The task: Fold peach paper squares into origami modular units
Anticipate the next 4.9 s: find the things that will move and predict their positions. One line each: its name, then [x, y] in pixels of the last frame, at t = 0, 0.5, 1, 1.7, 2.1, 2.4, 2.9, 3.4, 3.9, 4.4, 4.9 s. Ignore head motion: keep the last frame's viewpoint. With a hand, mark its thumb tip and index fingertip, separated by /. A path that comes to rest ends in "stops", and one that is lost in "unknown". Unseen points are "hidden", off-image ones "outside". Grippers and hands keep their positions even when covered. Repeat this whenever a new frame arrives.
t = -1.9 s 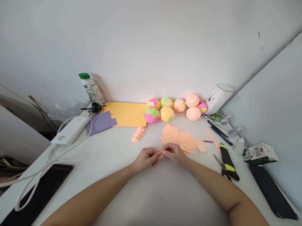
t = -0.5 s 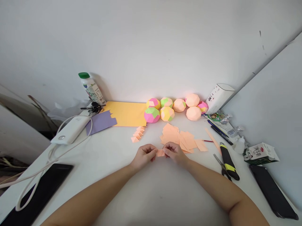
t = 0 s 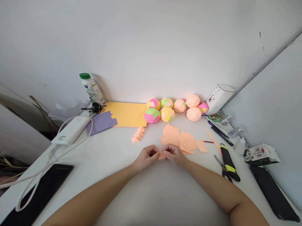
folded peach paper unit: [161, 156] [162, 155] [162, 154] [161, 149] stops
left hand: [160, 154]/[157, 156] [160, 155]/[162, 154] [159, 152]/[160, 154] [159, 147]/[160, 155] [159, 147]/[161, 149] [159, 149]/[162, 146] [159, 151]/[163, 147] [160, 152]/[163, 148] [159, 154]/[163, 146] [159, 154]/[164, 147] [160, 152]/[163, 146]

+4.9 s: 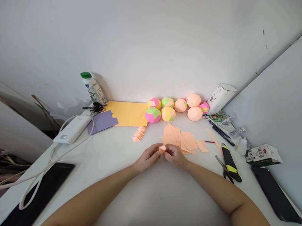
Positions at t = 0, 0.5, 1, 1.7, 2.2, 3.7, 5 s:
left hand: [161, 151]/[164, 145] [160, 152]/[162, 144] [160, 147]/[157, 152] [160, 147]/[161, 153] [161, 149]/[163, 151] [161, 148]/[162, 152] [162, 152]/[164, 155]
right hand: [164, 153]/[165, 155] [163, 150]/[165, 152] [162, 155]/[166, 154] [163, 153]/[161, 154] [164, 153]/[162, 154] [163, 151]/[164, 149] [162, 152]/[164, 154]

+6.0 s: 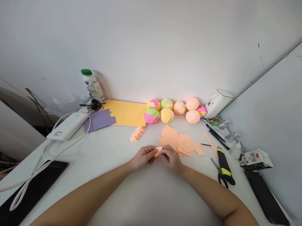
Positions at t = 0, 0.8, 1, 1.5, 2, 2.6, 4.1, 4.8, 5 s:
folded peach paper unit: [159, 151] [158, 151] [158, 150] [158, 151] [160, 151] [157, 150] [158, 149] [155, 146] [137, 145]
left hand: [159, 150]/[158, 157] [158, 156]/[163, 148] [159, 154]/[162, 147] [158, 154]/[162, 147] [156, 157]/[162, 147] [156, 152]/[160, 146] [156, 145]/[155, 148] [167, 192]/[174, 181] [166, 192]/[173, 182]
right hand: [162, 154]/[160, 156] [161, 152]/[164, 151] [161, 151]/[164, 150] [160, 155]/[163, 156] [162, 155]/[165, 156] [165, 152]/[165, 152] [162, 149]/[161, 149] [158, 146]/[159, 148] [142, 145]/[142, 147]

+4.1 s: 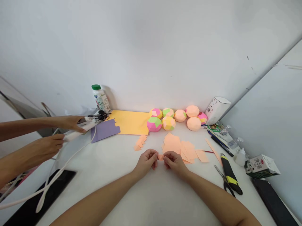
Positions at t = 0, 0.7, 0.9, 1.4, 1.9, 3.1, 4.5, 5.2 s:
folded peach paper unit: [160, 157] [156, 154] [139, 154] [136, 149] [132, 149] [136, 150] stops
peach paper square: hidden hidden hidden hidden hidden [168, 148] [168, 149] [164, 166]
left hand: [159, 153]/[157, 156] [171, 202]/[178, 190] [170, 202]/[177, 191] [169, 200]/[179, 190] [168, 199]/[176, 191] [170, 201]/[177, 192] [170, 194]/[174, 193] [162, 158]/[163, 155]
right hand: [164, 157]/[164, 157] [160, 154]/[161, 156] [145, 153]/[144, 155] [142, 150]/[141, 149] [143, 149]/[142, 151] [170, 156]/[169, 150] [172, 151]/[168, 149] [166, 161]/[163, 164]

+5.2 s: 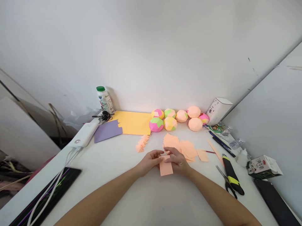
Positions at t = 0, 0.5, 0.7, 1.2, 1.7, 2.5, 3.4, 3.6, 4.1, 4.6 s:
peach paper square: [166, 166] [162, 157] [163, 158] [164, 159] [164, 158] stops
left hand: [164, 157]/[165, 154] [161, 153]/[163, 152] [164, 157]/[166, 155] [162, 154]/[163, 158] [163, 156]/[160, 150] [164, 155]/[164, 160] stops
right hand: [168, 161]/[165, 164] [165, 162]/[163, 164] [166, 160]/[165, 161] [165, 160]/[169, 162] [168, 154]/[167, 150] [167, 159]/[166, 160] [167, 157]/[167, 151] [167, 156]/[166, 152] [166, 156]/[166, 156] [166, 156]/[166, 156]

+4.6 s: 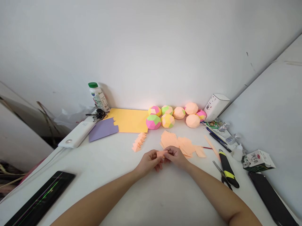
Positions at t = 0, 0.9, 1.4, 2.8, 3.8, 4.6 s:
left hand: [164, 155]/[163, 157] [164, 156]/[162, 158] [164, 156]/[162, 158] [164, 156]/[162, 158] [162, 155]/[160, 154] [159, 162]/[158, 164]
right hand: [164, 154]/[164, 153] [165, 154]/[164, 153] [164, 154]/[164, 152] [165, 155]/[163, 153] [167, 154]/[167, 145] [166, 161]/[163, 151]

